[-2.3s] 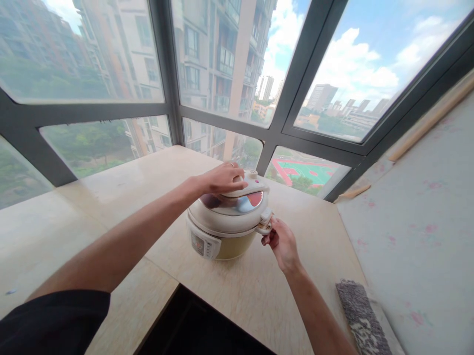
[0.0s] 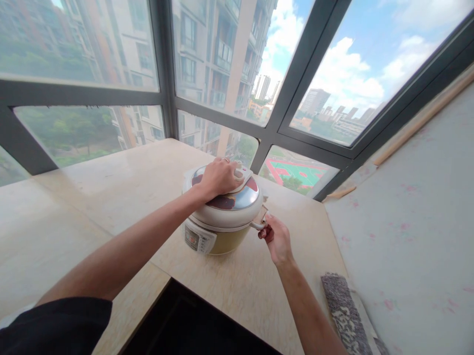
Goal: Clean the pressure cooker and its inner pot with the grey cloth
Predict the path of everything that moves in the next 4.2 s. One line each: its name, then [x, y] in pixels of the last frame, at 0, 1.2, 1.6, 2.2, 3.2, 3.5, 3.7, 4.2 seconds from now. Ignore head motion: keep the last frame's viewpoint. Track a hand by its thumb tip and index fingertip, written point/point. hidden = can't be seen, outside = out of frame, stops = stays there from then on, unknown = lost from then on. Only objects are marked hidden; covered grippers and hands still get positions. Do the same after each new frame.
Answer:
white and gold pressure cooker: [222, 223] [214, 214] [222, 217] [294, 250] [327, 267] [333, 269] [340, 273] [344, 273]
white and red pressure cooker lid: [225, 193] [214, 191] [224, 197] [300, 233] [338, 250] [346, 251] [353, 254] [363, 255]
left hand: [242, 177]/[235, 170] [203, 169]/[205, 170] unknown
right hand: [266, 214]/[265, 224] [269, 207]/[262, 218] [273, 208]/[272, 217] [356, 246]/[351, 249] [409, 285]/[400, 290] [417, 287]/[405, 283] [418, 285]/[408, 282] [379, 321]/[390, 348]

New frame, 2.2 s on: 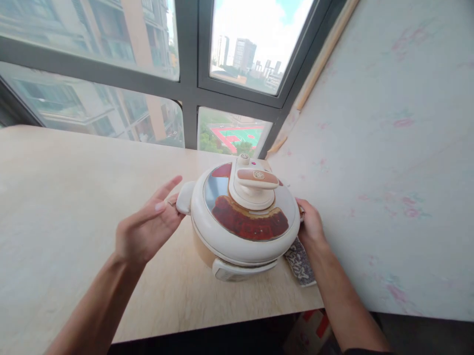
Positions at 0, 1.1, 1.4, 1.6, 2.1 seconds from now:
white and gold pressure cooker: [241, 229] [275, 227] [280, 225] [286, 226] [289, 222]
white and red pressure cooker lid: [246, 205] [281, 205] [287, 203] [292, 204] [299, 201]
left hand: [164, 202]/[183, 178] [235, 213]/[241, 190] [245, 216]/[247, 191] [251, 219]/[248, 190] [220, 226]/[225, 215]
right hand: [293, 199]/[290, 202] [331, 214]/[326, 219] [335, 212]/[328, 211] [336, 210]/[329, 210] [316, 251]/[324, 265]

